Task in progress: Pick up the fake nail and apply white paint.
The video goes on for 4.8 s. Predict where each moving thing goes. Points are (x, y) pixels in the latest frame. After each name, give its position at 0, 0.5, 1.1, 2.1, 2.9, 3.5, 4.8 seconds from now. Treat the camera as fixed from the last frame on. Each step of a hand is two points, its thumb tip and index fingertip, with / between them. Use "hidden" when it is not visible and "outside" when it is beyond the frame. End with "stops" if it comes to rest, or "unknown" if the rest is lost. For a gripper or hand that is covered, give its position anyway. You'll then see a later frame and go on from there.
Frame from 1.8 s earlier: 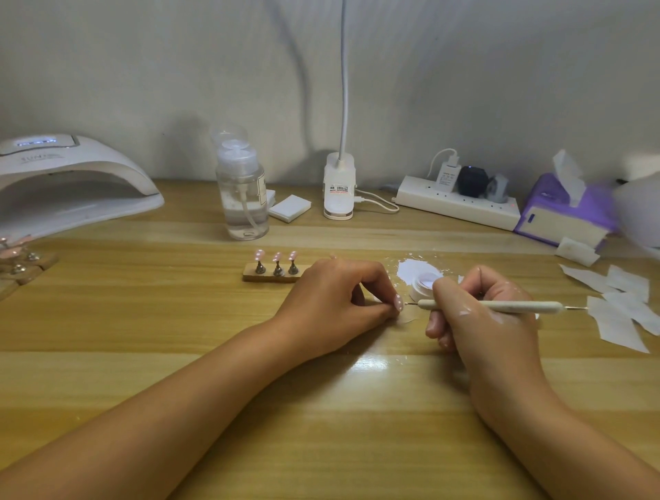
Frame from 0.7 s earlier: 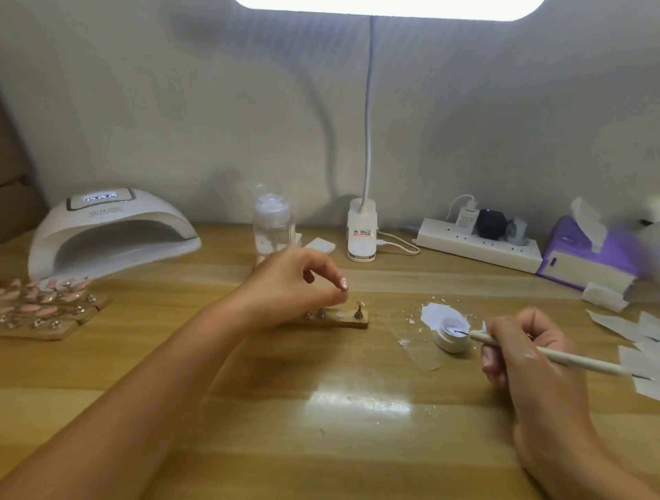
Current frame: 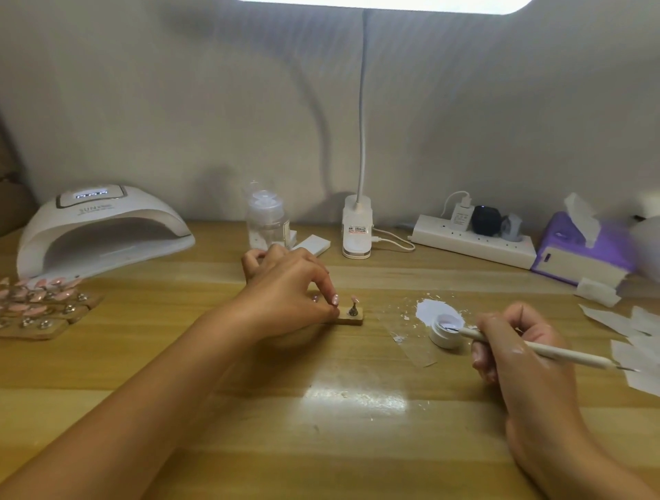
white dotting tool: (536, 348) (537, 349) (523, 333) (531, 330) (512, 332) (523, 332) (509, 346)
pink fake nail on metal peg: (354, 303) (361, 307) (432, 345) (426, 339) (430, 346) (427, 346) (425, 350)
left hand: (348, 307)/(337, 303) (369, 308)/(359, 306) (431, 354)/(430, 346) (420, 346)/(424, 343) (428, 353)/(431, 349) (424, 354)/(428, 352) (418, 354)/(425, 353)
right hand: (475, 315)/(495, 340) (478, 316)/(500, 338) (469, 314)/(482, 329) (484, 295)/(489, 316) (463, 300)/(477, 328) (474, 295)/(485, 324) (447, 326)/(469, 344)

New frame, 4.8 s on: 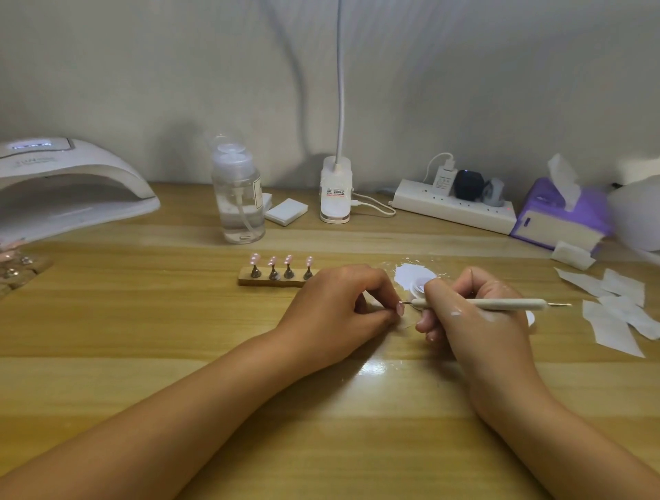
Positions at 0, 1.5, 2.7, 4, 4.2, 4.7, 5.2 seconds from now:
right hand: (424, 286)/(444, 302) (428, 287)/(453, 306) (425, 288)/(439, 306) (425, 285)/(450, 304) (434, 286)/(454, 311) (426, 289)/(443, 316) (427, 289)/(443, 313)

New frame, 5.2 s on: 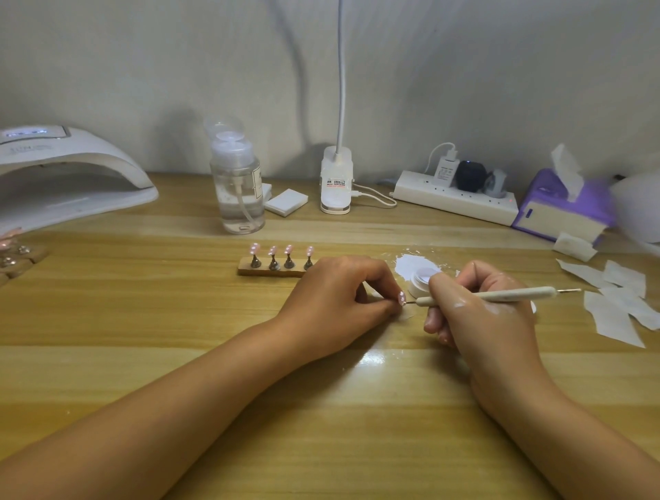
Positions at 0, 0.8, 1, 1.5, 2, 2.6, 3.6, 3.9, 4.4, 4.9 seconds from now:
white dotting tool: (492, 296) (497, 296) (494, 296) (498, 296) (491, 296) (495, 296) (494, 297) (502, 296) (519, 295) (508, 300)
pink fake nail on metal peg: (402, 299) (402, 298) (402, 299) (403, 300) (403, 300) (403, 300) (402, 302) (402, 301) (395, 280) (326, 239)
left hand: (396, 306)/(400, 303) (396, 305)/(400, 302) (396, 306)/(402, 303) (397, 307)/(400, 302) (396, 307)/(400, 302) (397, 306)/(401, 303) (396, 308)/(401, 304) (398, 307)/(401, 304) (397, 285)/(403, 272) (335, 243)/(327, 242)
right hand: (429, 280)/(445, 303) (432, 280)/(450, 301) (432, 279)/(449, 300) (434, 277)/(451, 300) (427, 277)/(444, 298) (432, 282)/(451, 306) (431, 278)/(447, 296) (439, 273)/(456, 293) (471, 247)/(484, 276) (452, 254)/(468, 287)

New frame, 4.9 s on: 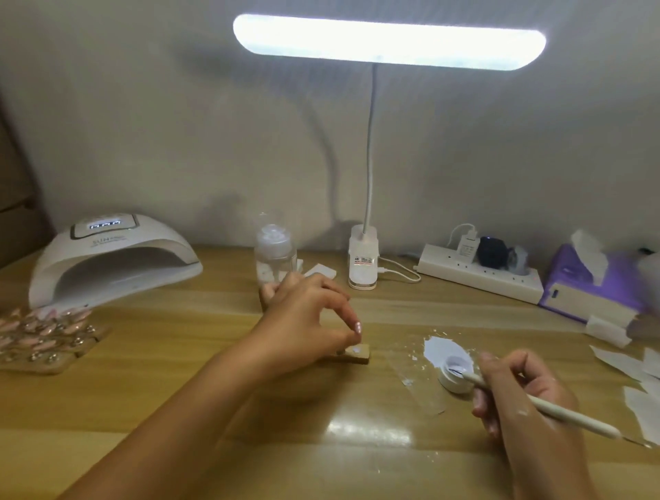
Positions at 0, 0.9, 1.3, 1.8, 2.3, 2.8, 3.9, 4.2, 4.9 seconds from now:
white dotting tool: (541, 405) (525, 410) (446, 410) (456, 407) (447, 378) (444, 393) (573, 356) (525, 361) (522, 361)
wooden nail stand holder: (342, 355) (323, 353) (324, 364) (340, 366) (345, 367) (330, 356) stops
pink fake nail on metal peg: (341, 338) (342, 340) (348, 360) (365, 351) (372, 355) (352, 339) stops
pink fake nail on metal peg: (358, 329) (360, 341) (367, 360) (384, 347) (390, 351) (370, 339) stops
pink fake nail on metal peg: (323, 338) (323, 338) (327, 359) (344, 358) (350, 358) (332, 341) (418, 397) (425, 392) (421, 392)
left hand: (366, 332)/(359, 331) (294, 369)/(307, 333) (291, 365)/(303, 349) (311, 379)/(316, 359) (319, 377)/(323, 359) (303, 358)/(309, 325) (419, 402)/(421, 393) (421, 401)/(429, 399) (417, 397)/(427, 397)
right hand: (480, 350)/(499, 388) (454, 357)/(466, 386) (415, 392)/(416, 374) (431, 401)/(415, 388) (440, 410)/(439, 382) (457, 381)/(427, 370) (527, 330)/(528, 348) (489, 335)/(496, 361) (485, 333)/(491, 357)

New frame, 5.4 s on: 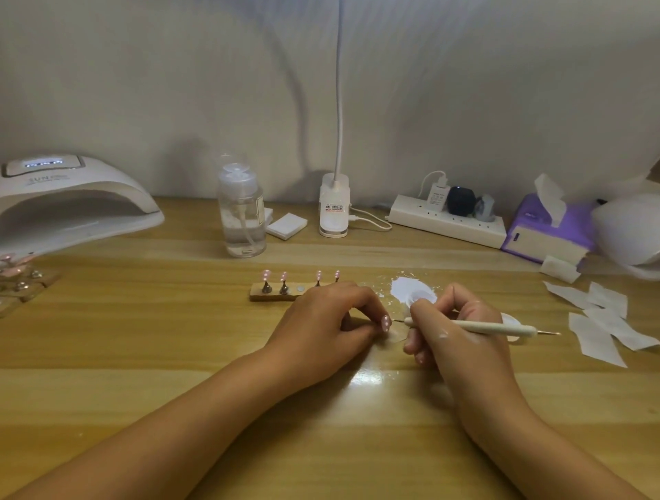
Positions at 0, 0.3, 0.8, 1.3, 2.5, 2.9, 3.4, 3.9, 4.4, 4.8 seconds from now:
right hand: (410, 307)/(430, 322) (405, 311)/(423, 323) (403, 306)/(419, 321) (404, 305)/(419, 321) (403, 313)/(421, 330) (402, 314)/(422, 331) (407, 309)/(426, 325) (403, 310)/(419, 328) (401, 312)/(416, 328) (407, 310)/(426, 326)

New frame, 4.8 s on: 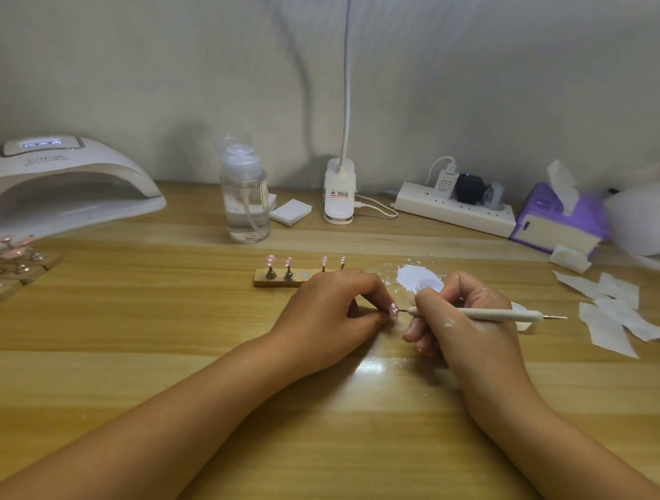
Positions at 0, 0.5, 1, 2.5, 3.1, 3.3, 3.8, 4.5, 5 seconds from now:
white dotting tool: (481, 314) (479, 315) (479, 316) (502, 319) (486, 323) (478, 306) (471, 301) outside (544, 323)
wooden nail stand holder: (304, 277) (304, 277) (304, 277) (304, 277) (312, 264) (333, 258) (383, 274) (540, 302) (426, 281)
pink fake nail on metal peg: (324, 262) (324, 262) (324, 262) (324, 262) (336, 264) (357, 259) (410, 279) (579, 303) (452, 281)
pink fake nail on metal peg: (343, 261) (343, 261) (343, 261) (343, 261) (353, 265) (379, 259) (437, 281) (611, 314) (482, 283)
pink fake nail on metal peg: (394, 310) (393, 309) (393, 310) (306, 262) (317, 266) (337, 261) (384, 276) (543, 294) (424, 276)
left hand: (385, 317)/(396, 315) (385, 316)/(395, 314) (388, 315)/(396, 314) (313, 268)/(308, 262) (295, 268)/(299, 254) (316, 266)/(320, 250) (364, 287)/(369, 264) (421, 301)/(429, 245) (373, 268)/(401, 255)
right hand: (415, 297)/(435, 313) (413, 306)/(430, 322) (414, 308)/(428, 321) (431, 287)/(456, 314) (415, 279)/(437, 299) (431, 271)/(418, 254) (410, 304)/(418, 276) (578, 329)/(582, 317) (472, 303)/(478, 249)

